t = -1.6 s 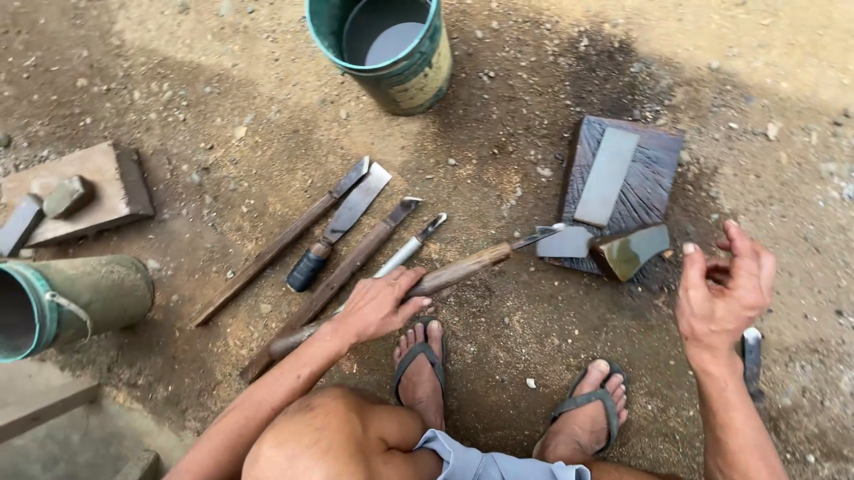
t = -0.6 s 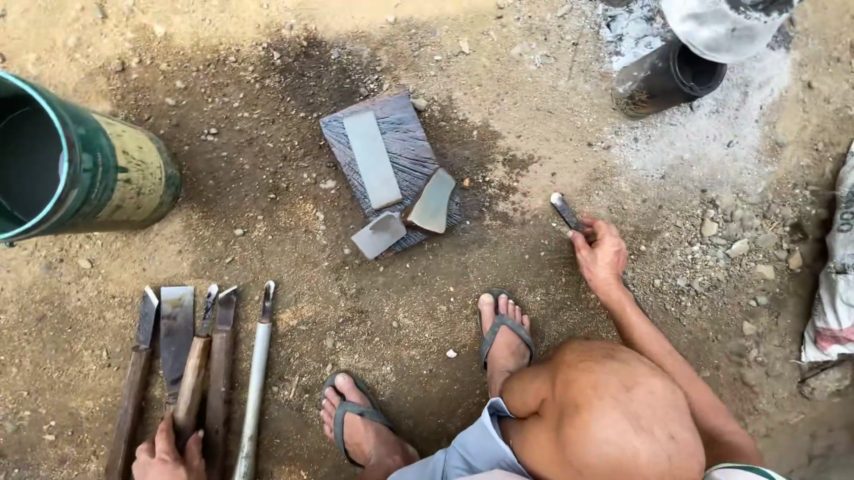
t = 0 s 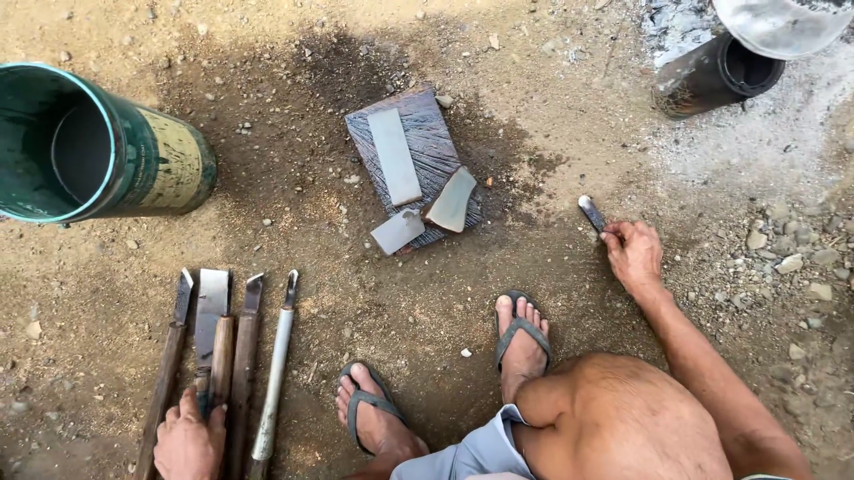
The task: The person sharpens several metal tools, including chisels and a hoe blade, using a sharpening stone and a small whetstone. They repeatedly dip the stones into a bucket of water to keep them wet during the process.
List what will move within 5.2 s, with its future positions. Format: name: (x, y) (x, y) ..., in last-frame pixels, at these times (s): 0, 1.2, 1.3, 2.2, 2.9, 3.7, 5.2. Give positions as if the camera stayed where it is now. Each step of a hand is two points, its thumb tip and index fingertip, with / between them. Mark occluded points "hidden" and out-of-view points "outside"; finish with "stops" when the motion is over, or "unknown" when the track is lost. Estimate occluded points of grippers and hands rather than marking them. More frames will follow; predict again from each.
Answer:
long wooden-handled chisel with rounded tip: (602, 228) (604, 194) (494, 215) (321, 340) (344, 346) (358, 361) (407, 327)
thick brown whetstone with green-gray face: (452, 200) (452, 200) (452, 200) (449, 201) (64, 127) (6, 167) (496, 180)
left hand: (222, 411)/(187, 388) (373, 319)/(365, 281) (397, 313)/(386, 268) (348, 347)/(348, 344) (370, 360)/(374, 350) (373, 386)/(383, 372) (423, 339)/(407, 337)
right hand: (601, 238)/(610, 231) (656, 109)/(647, 88) (573, 99)/(568, 96) (431, 187)/(474, 158) (55, 172)/(32, 127) (11, 176)/outside (492, 193)/(511, 164)

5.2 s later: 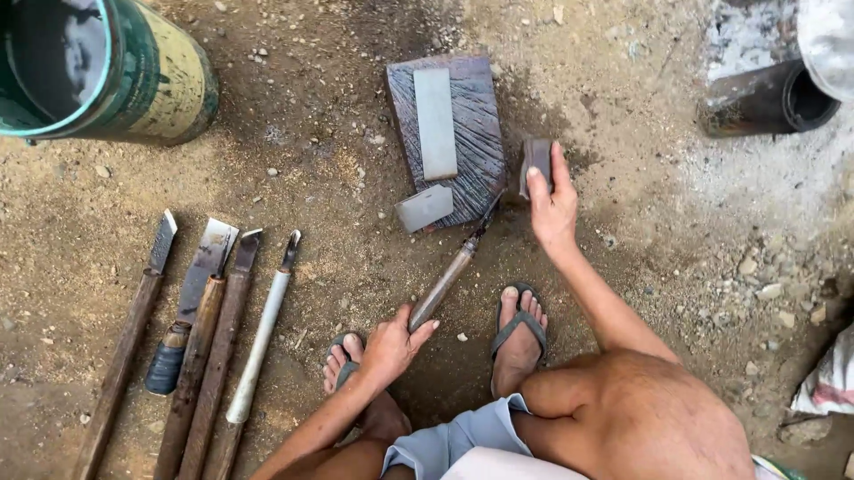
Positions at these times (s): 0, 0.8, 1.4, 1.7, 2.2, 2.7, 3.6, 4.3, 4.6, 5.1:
thick brown whetstone with green-gray face: (536, 168) (525, 197) (530, 177) (548, 156) (531, 180) (521, 207) (540, 185) (525, 197) (524, 204) (517, 199)
left hand: (434, 327)/(413, 320) (435, 329)/(413, 309) (433, 328)/(410, 308) (431, 328)/(408, 310) (422, 331)/(403, 300) (426, 338)/(420, 304) (425, 336)/(419, 301) (428, 338)/(422, 303) (428, 339)/(421, 303) (422, 327)/(414, 293)
right hand: (532, 183)/(555, 153) (526, 201)/(551, 168) (527, 184)/(551, 155) (545, 172)/(572, 147) (530, 192)/(551, 168) (524, 210)/(546, 183) (544, 188)/(565, 166) (529, 202)/(546, 179) (530, 205)/(546, 181) (521, 202)/(544, 175)

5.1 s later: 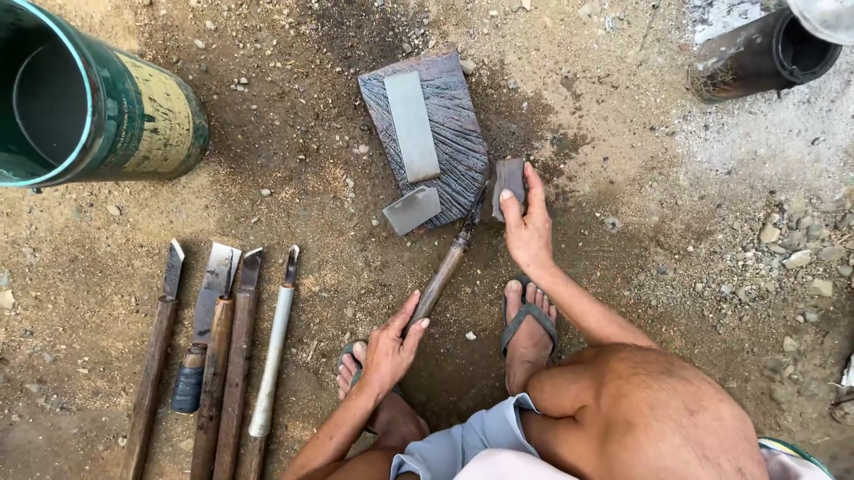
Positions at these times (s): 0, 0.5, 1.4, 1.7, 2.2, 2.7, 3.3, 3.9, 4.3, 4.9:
thick brown whetstone with green-gray face: (508, 188) (509, 163) (503, 185) (528, 151) (504, 175) (501, 194) (509, 177) (532, 167) (506, 189) (500, 180)
right hand: (511, 192)/(533, 162) (512, 174)/(530, 146) (504, 190)/(520, 158) (526, 160)/(546, 128) (508, 183)/(527, 151) (506, 196)/(524, 166) (513, 182)/(533, 153) (530, 168)/(548, 144) (506, 195)/(527, 165) (504, 187)/(521, 156)

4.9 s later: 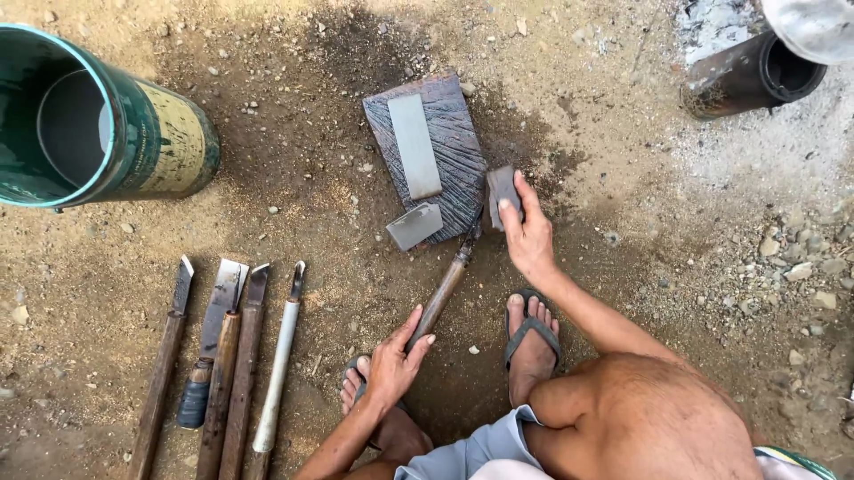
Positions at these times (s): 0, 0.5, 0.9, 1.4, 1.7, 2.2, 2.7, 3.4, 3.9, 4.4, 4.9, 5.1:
long wooden-handled chisel with rounded tip: (426, 323) (425, 323) (426, 322) (428, 322) (428, 320) (428, 315) (421, 316) (401, 290) (425, 305) (430, 309) (452, 285) (505, 240)
thick brown whetstone with green-gray face: (502, 196) (486, 210) (512, 200) (508, 206) (508, 205) (519, 172) (526, 178) (463, 182) stops
left hand: (431, 341)/(418, 304) (433, 340)/(419, 305) (433, 340)/(420, 303) (432, 339)/(418, 303) (434, 338)/(419, 303) (435, 339)/(421, 303) (428, 338)/(411, 303) (407, 322)/(385, 285) (427, 334)/(410, 295) (431, 339)/(416, 299) (458, 327)/(445, 277) (446, 326)/(444, 280)
right hand: (506, 203)/(523, 173) (496, 217)/(505, 186) (516, 206)/(532, 177) (511, 209)/(527, 181) (513, 207)/(529, 180) (523, 188)/(534, 165) (526, 186)/(547, 157) (464, 187)/(460, 174) (510, 144)/(483, 161) (508, 174)/(500, 161) (506, 155)/(515, 117) (563, 91)/(578, 50)

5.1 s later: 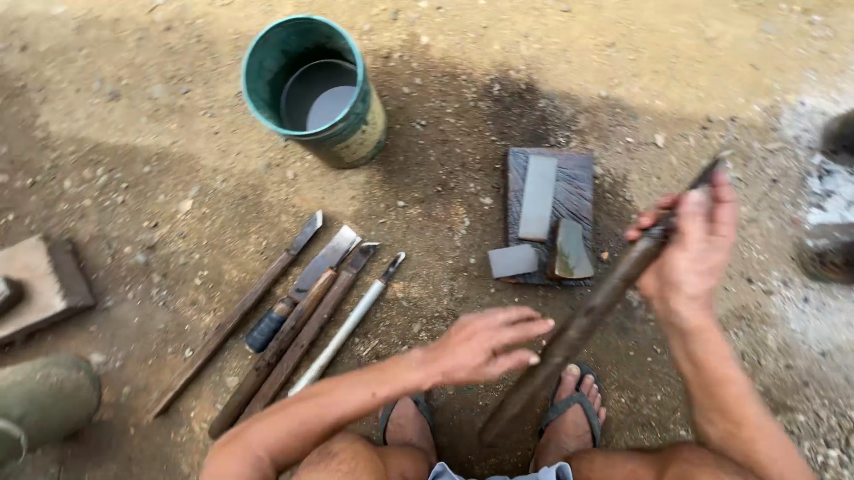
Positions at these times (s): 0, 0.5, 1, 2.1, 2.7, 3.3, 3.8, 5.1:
long wooden-handled chisel with rounded tip: (599, 301) (677, 231) (728, 364) (785, 381) (795, 377) (794, 367) (802, 388) (798, 383)
left hand: (527, 349)/(541, 307) (334, 105)/(319, 96) (515, 148)/(510, 161) (566, 282)/(583, 215) (566, 283)/(579, 213) stops
right hand: (697, 194)/(719, 168) (648, 219)/(656, 189) (590, 272)/(590, 253) (608, 264)/(610, 245) (607, 258)/(607, 245) (606, 263)/(606, 244) (608, 251)/(608, 243) (604, 265)/(602, 257)

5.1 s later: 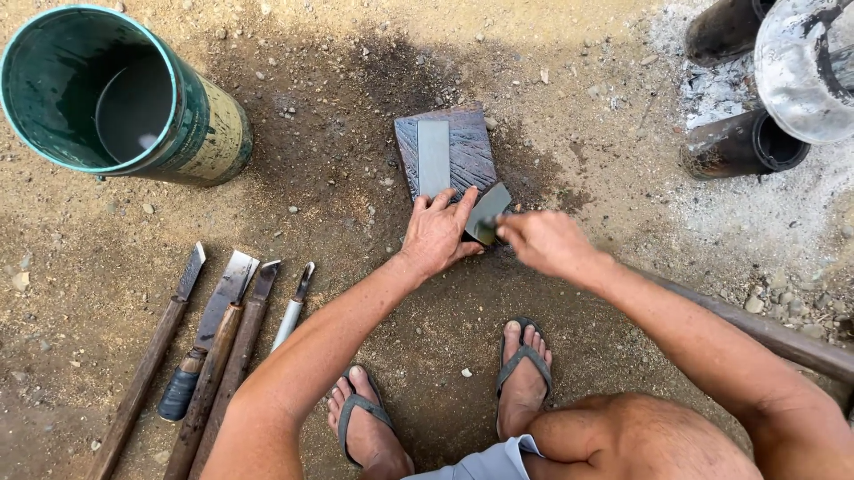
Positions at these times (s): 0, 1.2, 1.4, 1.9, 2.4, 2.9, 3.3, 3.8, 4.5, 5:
long wooden-handled chisel with rounded tip: (687, 296) (683, 280) (686, 274) (679, 285) (678, 286) (685, 289) (684, 282) (684, 288) (712, 278) (680, 300)
right hand: (508, 229)/(505, 221) (508, 217)/(512, 201) (511, 221)/(512, 207) (507, 226)/(508, 214) (505, 227)/(503, 208) (507, 217)/(508, 216) (512, 213)/(512, 194) (507, 226)/(509, 218) (515, 230)/(504, 209) (515, 227)/(515, 213)

